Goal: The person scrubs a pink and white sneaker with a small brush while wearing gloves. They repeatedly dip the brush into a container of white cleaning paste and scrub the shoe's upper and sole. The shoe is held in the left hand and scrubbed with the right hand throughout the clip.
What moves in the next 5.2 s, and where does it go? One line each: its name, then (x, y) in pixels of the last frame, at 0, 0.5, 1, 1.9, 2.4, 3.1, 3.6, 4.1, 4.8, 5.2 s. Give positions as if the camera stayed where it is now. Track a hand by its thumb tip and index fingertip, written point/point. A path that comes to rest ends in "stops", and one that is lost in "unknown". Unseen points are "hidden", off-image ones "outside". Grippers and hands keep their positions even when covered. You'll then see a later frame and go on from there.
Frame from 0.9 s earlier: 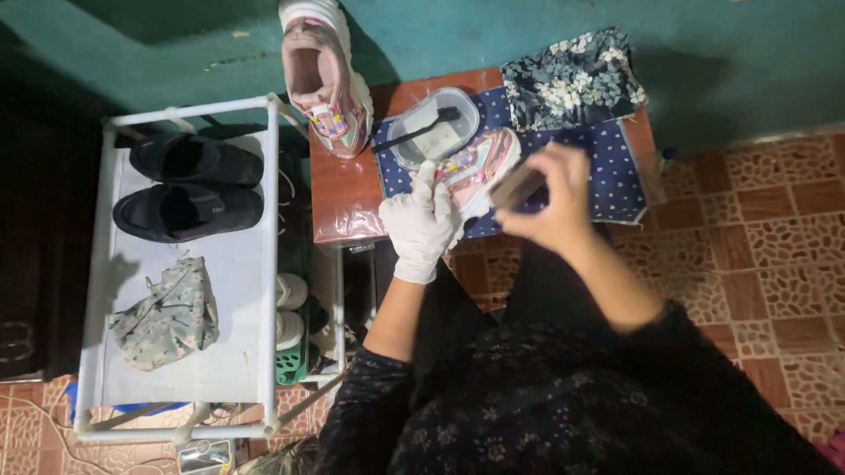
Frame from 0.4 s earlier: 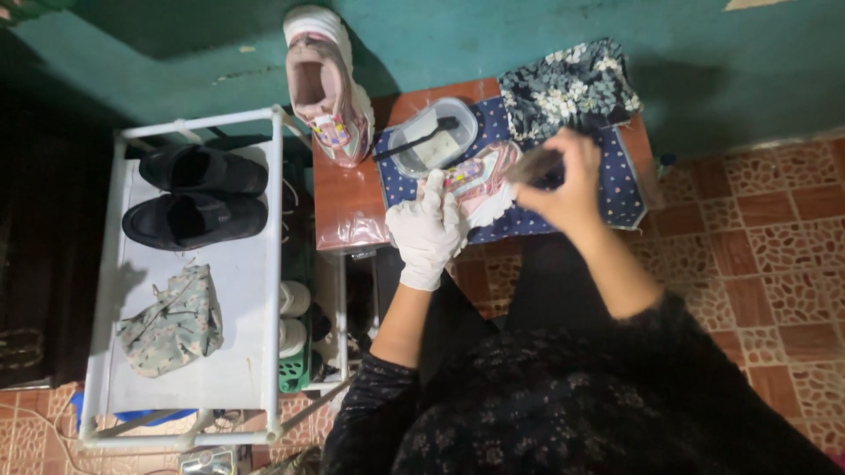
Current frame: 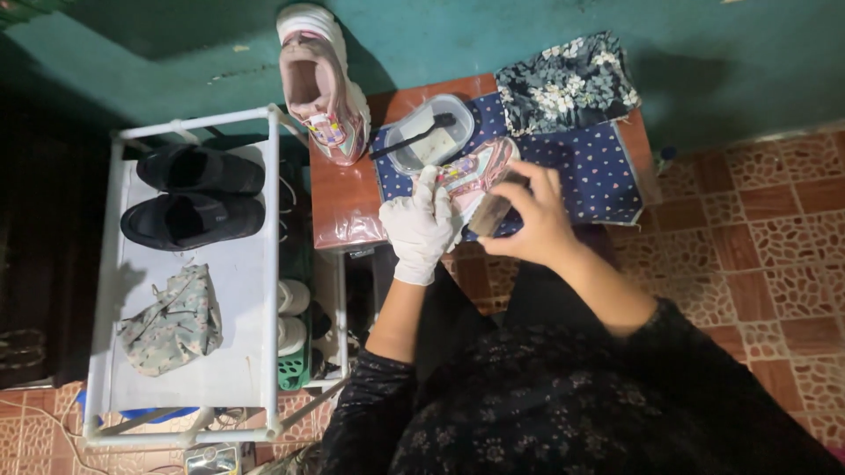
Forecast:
wooden block shoe brush: (495, 208) (525, 169) (519, 179) (510, 181) (516, 176) (532, 166) (508, 196) (530, 170) (504, 200) (504, 200)
right hand: (484, 240)/(494, 192) (510, 197)/(538, 147) (506, 208)/(530, 159) (499, 211)/(521, 163) (503, 205)/(526, 153) (517, 193)/(543, 141) (497, 227)/(519, 176) (511, 195)/(541, 148) (487, 230)/(510, 184) (491, 227)/(515, 181)

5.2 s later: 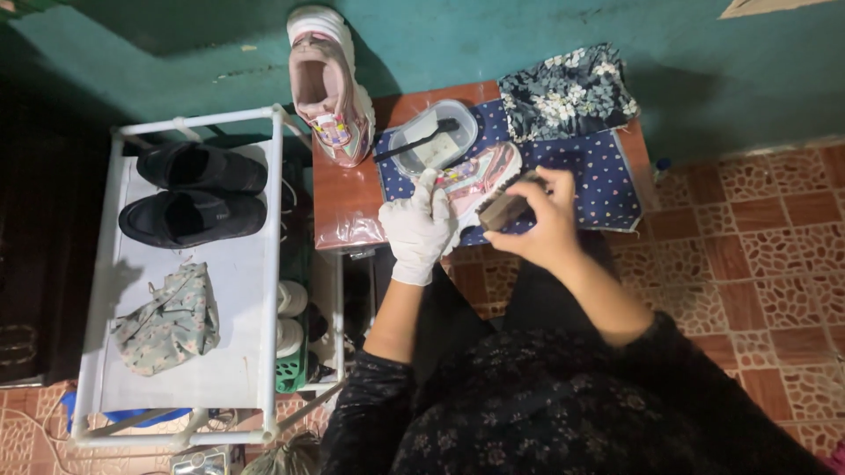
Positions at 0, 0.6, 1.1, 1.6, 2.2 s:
pink and white sneaker: (470, 191) (478, 192) (501, 184) stops
wooden block shoe brush: (507, 205) (519, 196) (562, 163) (521, 203) (528, 200)
left hand: (448, 193)/(442, 167) (451, 193)/(445, 171) (486, 187)/(461, 169) (486, 190)/(468, 171) (487, 203)/(469, 170)
right hand: (493, 231)/(518, 186) (499, 223)/(533, 175) (543, 186)/(587, 135) (504, 229)/(529, 185) (509, 229)/(537, 185)

